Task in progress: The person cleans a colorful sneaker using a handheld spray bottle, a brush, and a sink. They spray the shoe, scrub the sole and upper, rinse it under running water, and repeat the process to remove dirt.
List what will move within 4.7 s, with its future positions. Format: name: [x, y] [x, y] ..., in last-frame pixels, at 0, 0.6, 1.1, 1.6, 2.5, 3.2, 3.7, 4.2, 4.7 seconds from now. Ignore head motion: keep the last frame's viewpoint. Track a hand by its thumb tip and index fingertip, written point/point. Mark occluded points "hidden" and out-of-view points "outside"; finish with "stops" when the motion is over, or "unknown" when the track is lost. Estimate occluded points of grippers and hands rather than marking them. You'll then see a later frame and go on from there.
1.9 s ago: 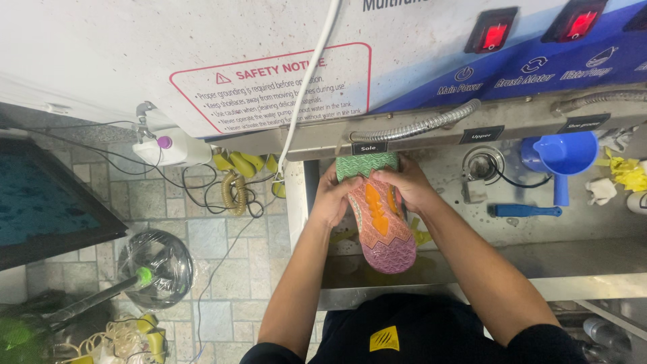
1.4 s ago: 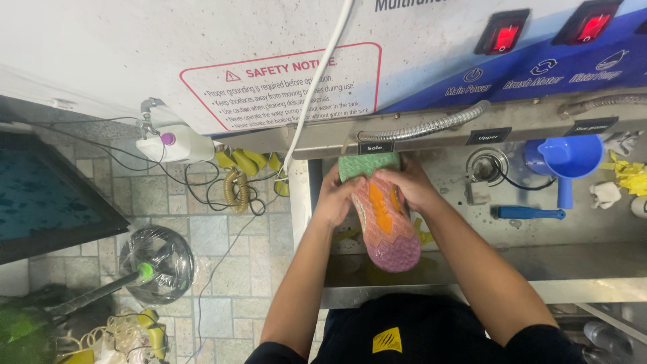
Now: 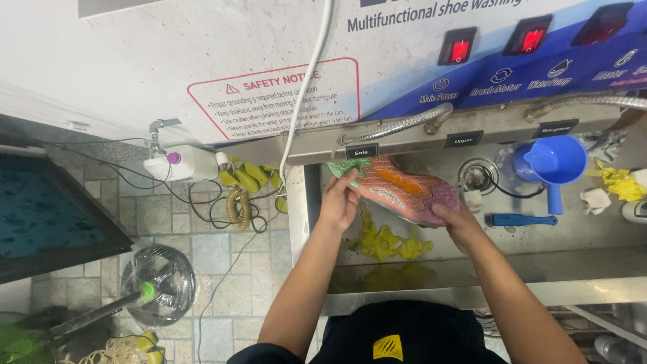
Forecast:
colorful sneaker: [394, 189] [397, 180] [400, 196] [379, 215] [374, 217] [371, 203] [373, 214] [374, 204] [376, 213]
left hand: [352, 172]/[352, 163] [350, 164]/[351, 160] [363, 198]/[361, 181] [313, 211]/[326, 196] [366, 194]/[347, 183] [366, 181]/[358, 169] [368, 202]/[359, 180] [367, 187]/[362, 173] [378, 219]/[362, 194]
right hand: [436, 207]/[427, 188] [430, 194]/[428, 174] [440, 232]/[441, 189] [460, 211]/[465, 173] [374, 201]/[368, 193] [371, 188]/[369, 180] [374, 209]/[373, 193] [374, 192]/[374, 179] [386, 224]/[381, 196]

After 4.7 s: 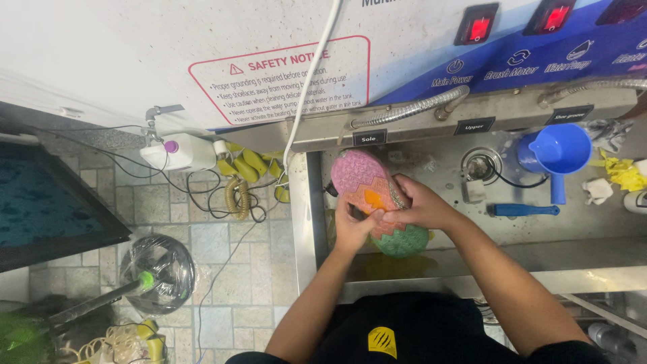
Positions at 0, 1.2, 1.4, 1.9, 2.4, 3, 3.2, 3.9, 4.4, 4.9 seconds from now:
colorful sneaker: [377, 202] [402, 200] [394, 197] [393, 192] [383, 197] [399, 197] [390, 193] [388, 183] [446, 215] [482, 204]
left hand: [379, 208]/[363, 183] [370, 200]/[339, 161] [362, 176]/[343, 152] [361, 167]/[340, 147] [343, 186]/[332, 161] [332, 164]/[341, 157] [342, 162]/[348, 158] [374, 188]/[354, 163] [361, 156]/[356, 150] [458, 28]/outside
right hand: [387, 213]/[382, 185] [395, 212]/[398, 168] [386, 199]/[385, 169] [376, 185]/[377, 150] [377, 210]/[380, 164] [432, 210]/[426, 189] [422, 203]/[416, 189] [409, 193]/[403, 180] [499, 240]/[484, 217] [551, 233]/[521, 207]

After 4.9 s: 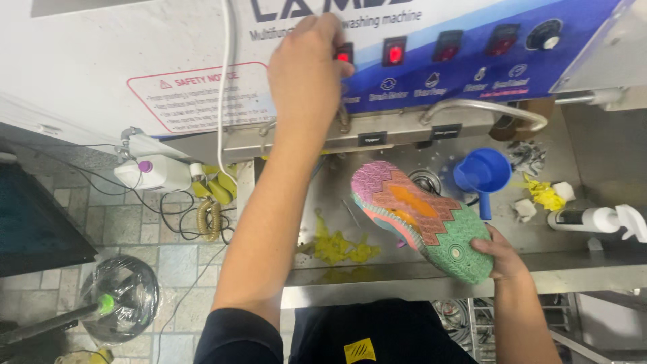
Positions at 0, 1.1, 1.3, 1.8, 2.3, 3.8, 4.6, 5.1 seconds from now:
colorful sneaker: [422, 219] [285, 270] [228, 308] [167, 343] outside [270, 314] [268, 309] [263, 308]
blue spray gun with white bottle: hidden hidden hidden hidden [74, 290] [399, 294] [381, 307] [399, 289]
left hand: [348, 67]/[334, 41] [277, 320]/[237, 299] [237, 354]/[180, 356] outside outside [297, 313]/[244, 321] [294, 310]/[243, 318] [281, 319]/[235, 317]
right hand: [478, 243]/[457, 222] [331, 196]/[311, 178] [265, 121]/[256, 110] [125, 80]/[114, 60] [108, 327]/[85, 311] [422, 318]/[407, 302] [403, 328]/[387, 305] [416, 321]/[408, 305]

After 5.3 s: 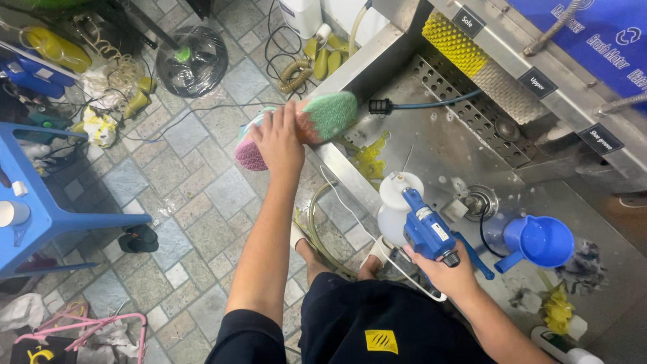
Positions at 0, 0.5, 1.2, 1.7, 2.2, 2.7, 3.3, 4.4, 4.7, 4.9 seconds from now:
blue spray gun with white bottle: [421, 222] [404, 203] [390, 198] [387, 197] [384, 195] [384, 194] [403, 198] [397, 193] stops
left hand: [297, 138]/[288, 99] [320, 145]/[282, 101] stops
right hand: [408, 251]/[412, 243] [394, 231]/[399, 224] [384, 228]/[386, 211] [383, 227]/[387, 211] [383, 225]/[386, 209] [382, 224]/[386, 209] [399, 229]/[404, 223] [395, 224]/[399, 214] stops

